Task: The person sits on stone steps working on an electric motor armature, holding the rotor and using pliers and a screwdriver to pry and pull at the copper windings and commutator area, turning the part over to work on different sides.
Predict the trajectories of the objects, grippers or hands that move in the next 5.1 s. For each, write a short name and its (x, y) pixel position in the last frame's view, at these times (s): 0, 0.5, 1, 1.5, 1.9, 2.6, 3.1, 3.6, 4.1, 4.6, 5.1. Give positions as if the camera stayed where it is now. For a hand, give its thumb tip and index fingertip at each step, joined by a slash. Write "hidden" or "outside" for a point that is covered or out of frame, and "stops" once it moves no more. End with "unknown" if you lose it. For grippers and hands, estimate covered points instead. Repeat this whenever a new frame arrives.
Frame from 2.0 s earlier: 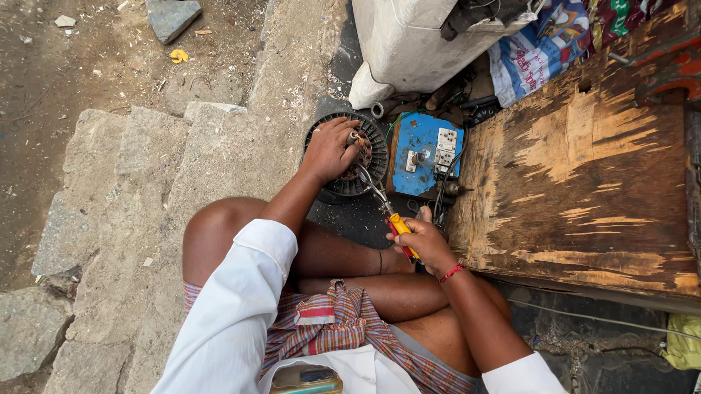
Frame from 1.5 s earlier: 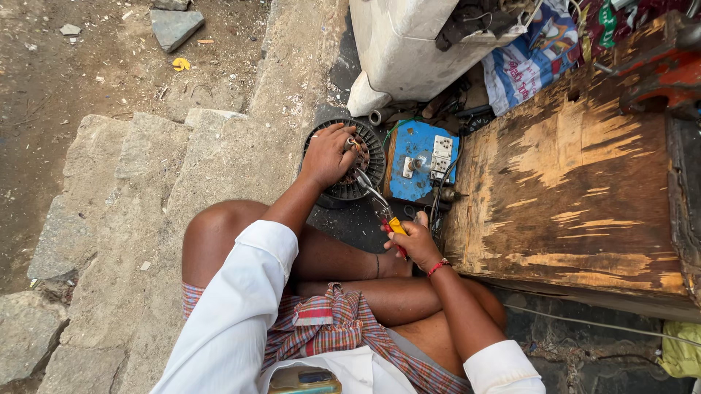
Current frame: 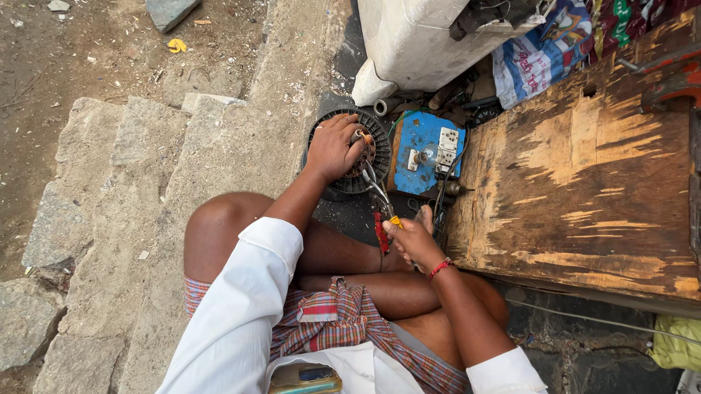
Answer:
metal snips with yellow and red handles: (389, 210) (396, 204) (393, 203) (393, 204) (393, 203) (397, 200) (400, 198) (399, 201) (390, 207) (389, 206) (408, 196)
right hand: (387, 224)/(393, 239) (392, 219)/(408, 227) (387, 216)/(404, 222) (384, 216)/(400, 223) (383, 216)/(394, 223) (392, 215)/(408, 213) (395, 218)/(408, 214) (389, 221)/(402, 227) (382, 215)/(396, 220) (386, 211)/(398, 213) (411, 207)/(428, 206)

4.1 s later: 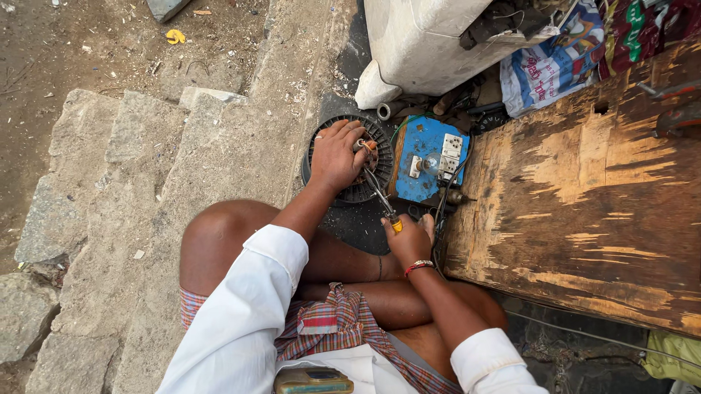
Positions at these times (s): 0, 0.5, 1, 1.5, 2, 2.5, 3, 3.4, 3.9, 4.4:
metal snips with yellow and red handles: (391, 212) (390, 211) (409, 202) (414, 194) (397, 210) (403, 204) (414, 191) (384, 208) (404, 198) (400, 205)
right hand: (382, 220)/(396, 225) (386, 216)/(399, 218) (412, 214)/(430, 213) (427, 208)/(440, 202) (378, 223)/(389, 228) (403, 213)/(416, 215) (425, 199)/(436, 197) (376, 225)/(388, 240) (411, 211)/(423, 206) (394, 212)/(410, 215)

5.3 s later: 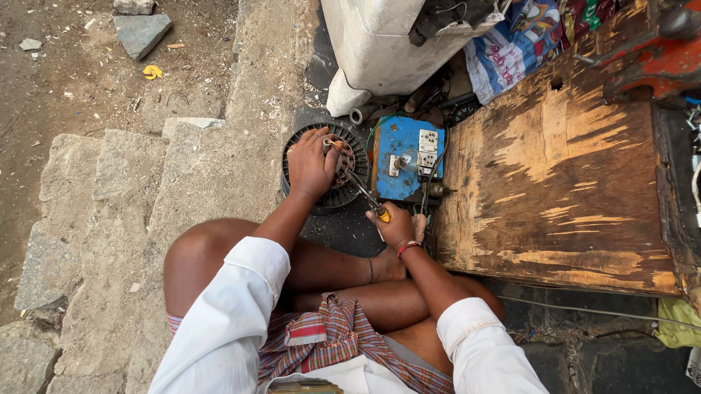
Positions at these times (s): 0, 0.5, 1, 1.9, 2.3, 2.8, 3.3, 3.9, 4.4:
round black fan motor with copper windings: (325, 165) (319, 161) (321, 159) (331, 180) stops
metal snips with yellow and red handles: (376, 206) (368, 206) (374, 200) (378, 218) (370, 215) (370, 211) (385, 220) (379, 221) (378, 221)
left hand: (338, 144)/(332, 134) (337, 145)/(330, 134) (333, 131)/(326, 125) (341, 150)/(336, 137) (336, 145)/(331, 133) (337, 142)/(334, 129) (341, 162)/(339, 137) stops
right hand: (362, 209)/(377, 211) (351, 209)/(363, 213) (363, 208)/(377, 212) (370, 229)/(384, 235) (361, 219)/(374, 226) (361, 213)/(375, 216) (381, 233)/(393, 231) (372, 233)/(381, 227) (370, 231)/(381, 225)

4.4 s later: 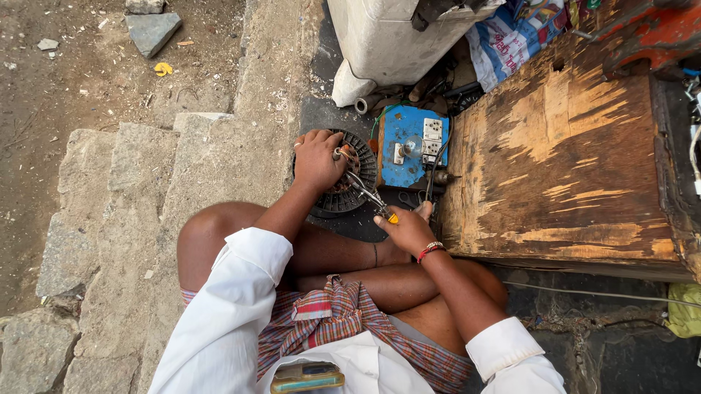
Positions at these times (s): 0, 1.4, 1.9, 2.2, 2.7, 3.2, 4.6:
metal snips with yellow and red handles: (383, 209) (396, 199) (380, 214) (378, 216) (380, 211) (391, 208) (389, 209)
right hand: (375, 218)/(386, 213) (395, 209)/(414, 210) (369, 219)/(387, 228) (365, 220)/(380, 225) (366, 215)/(379, 220) (385, 217)/(402, 225) (384, 219)/(402, 224)

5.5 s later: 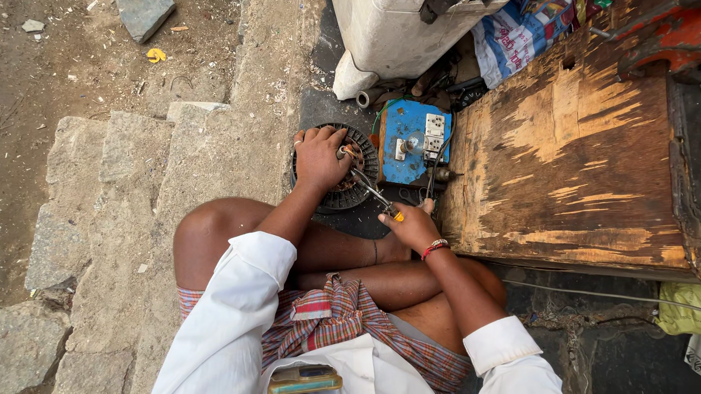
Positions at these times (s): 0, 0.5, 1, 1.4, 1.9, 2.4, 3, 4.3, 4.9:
right hand: (381, 217)/(391, 207) (377, 215)/(387, 210) (378, 213)/(398, 223) (390, 208)/(409, 206) (394, 209)/(407, 201) (394, 216)/(404, 206) (396, 210)/(400, 195) (385, 213)/(404, 214) (394, 213)/(401, 215)

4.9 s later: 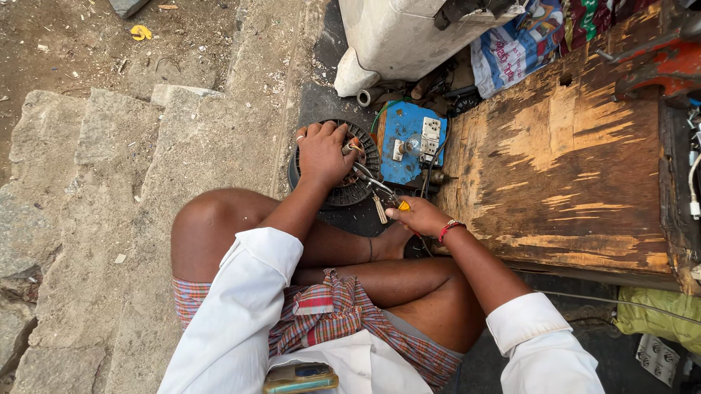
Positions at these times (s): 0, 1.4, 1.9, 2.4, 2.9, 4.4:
metal snips with yellow and red handles: (392, 197) (400, 182) (379, 205) (387, 202) (381, 208) (374, 215)
right hand: (387, 212)/(393, 215) (410, 187)/(420, 181) (375, 217)/(386, 228) (391, 206)/(405, 205) (371, 218)/(382, 222) (372, 230)/(381, 239)

